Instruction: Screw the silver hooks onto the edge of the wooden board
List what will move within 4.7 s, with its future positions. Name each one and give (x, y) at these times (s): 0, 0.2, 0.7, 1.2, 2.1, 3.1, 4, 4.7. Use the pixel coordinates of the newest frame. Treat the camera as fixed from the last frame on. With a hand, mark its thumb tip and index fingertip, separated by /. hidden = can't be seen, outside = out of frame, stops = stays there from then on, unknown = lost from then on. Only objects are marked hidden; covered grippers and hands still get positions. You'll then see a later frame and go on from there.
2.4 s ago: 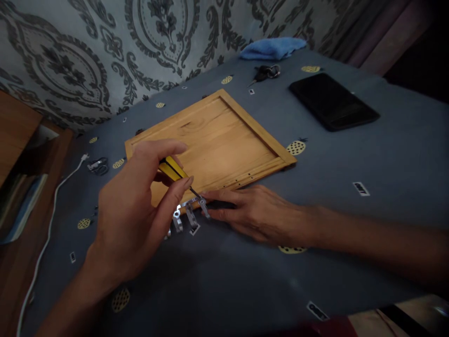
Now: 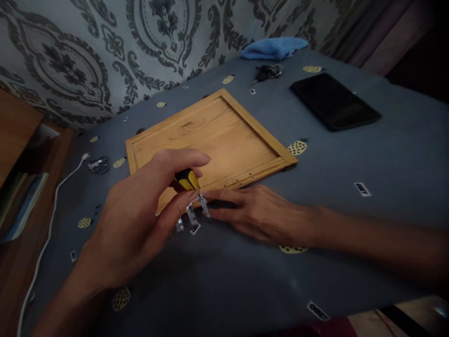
yellow and black screwdriver: (189, 181) (193, 190) (189, 181) (187, 179) hidden (185, 174) (170, 170) (180, 174)
left hand: (191, 192)/(206, 161) (187, 199)/(212, 175) (192, 190)/(208, 164) (194, 187)/(203, 158) unknown

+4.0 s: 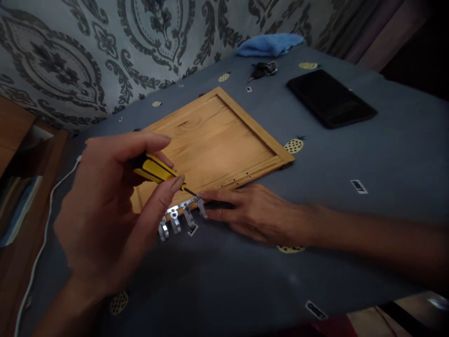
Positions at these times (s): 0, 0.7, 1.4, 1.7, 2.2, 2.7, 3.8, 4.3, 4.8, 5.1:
yellow and black screwdriver: (163, 172) (174, 176) (175, 175) (173, 174) (169, 175) (172, 175) (180, 177) (175, 175) (167, 175) (172, 175)
left hand: (176, 177)/(171, 139) (185, 178)/(186, 152) (183, 180)/(188, 145) (179, 180)/(186, 148) (175, 184)/(182, 147) (179, 181)/(184, 154) (189, 183)/(195, 152) (175, 187)/(190, 149) (174, 186)/(179, 143) (174, 183)/(186, 147)

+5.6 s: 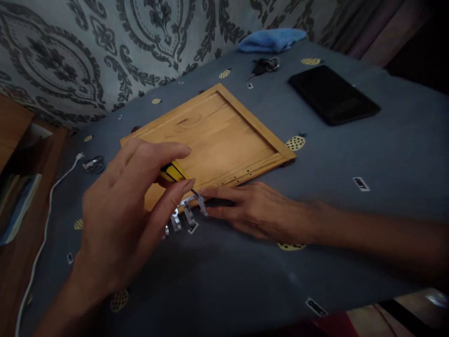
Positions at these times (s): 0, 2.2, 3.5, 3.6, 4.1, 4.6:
left hand: (181, 177)/(190, 155) (175, 181)/(182, 151) (176, 181)/(187, 156) (176, 180)/(188, 156) (178, 177)/(187, 150) (179, 183)/(191, 152)

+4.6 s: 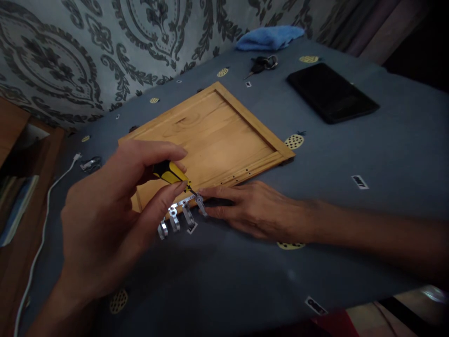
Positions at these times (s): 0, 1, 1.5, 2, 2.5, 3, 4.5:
yellow and black screwdriver: (174, 174) (172, 176) (170, 175) (168, 174) (170, 174) (180, 179) (181, 179)

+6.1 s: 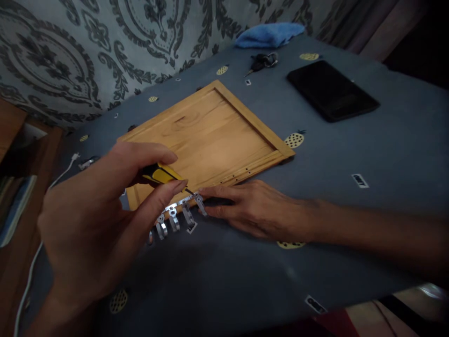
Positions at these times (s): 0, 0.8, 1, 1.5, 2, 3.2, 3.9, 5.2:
yellow and black screwdriver: (167, 176) (174, 178) (174, 179) (167, 177) (159, 174) (169, 178) (153, 175) (106, 192)
right hand: (226, 215)/(204, 212) (224, 213)/(203, 212) (225, 214)/(203, 212) (224, 214)/(204, 211) (224, 214)/(202, 212) (224, 214)/(204, 212) (226, 215)/(201, 211) (226, 173)/(209, 175)

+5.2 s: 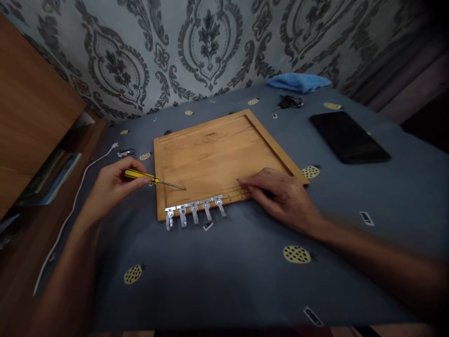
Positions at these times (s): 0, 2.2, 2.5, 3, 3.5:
yellow and black screwdriver: (149, 178) (173, 182) stops
small silver hook: (128, 156) hidden (126, 160) (134, 172) hidden

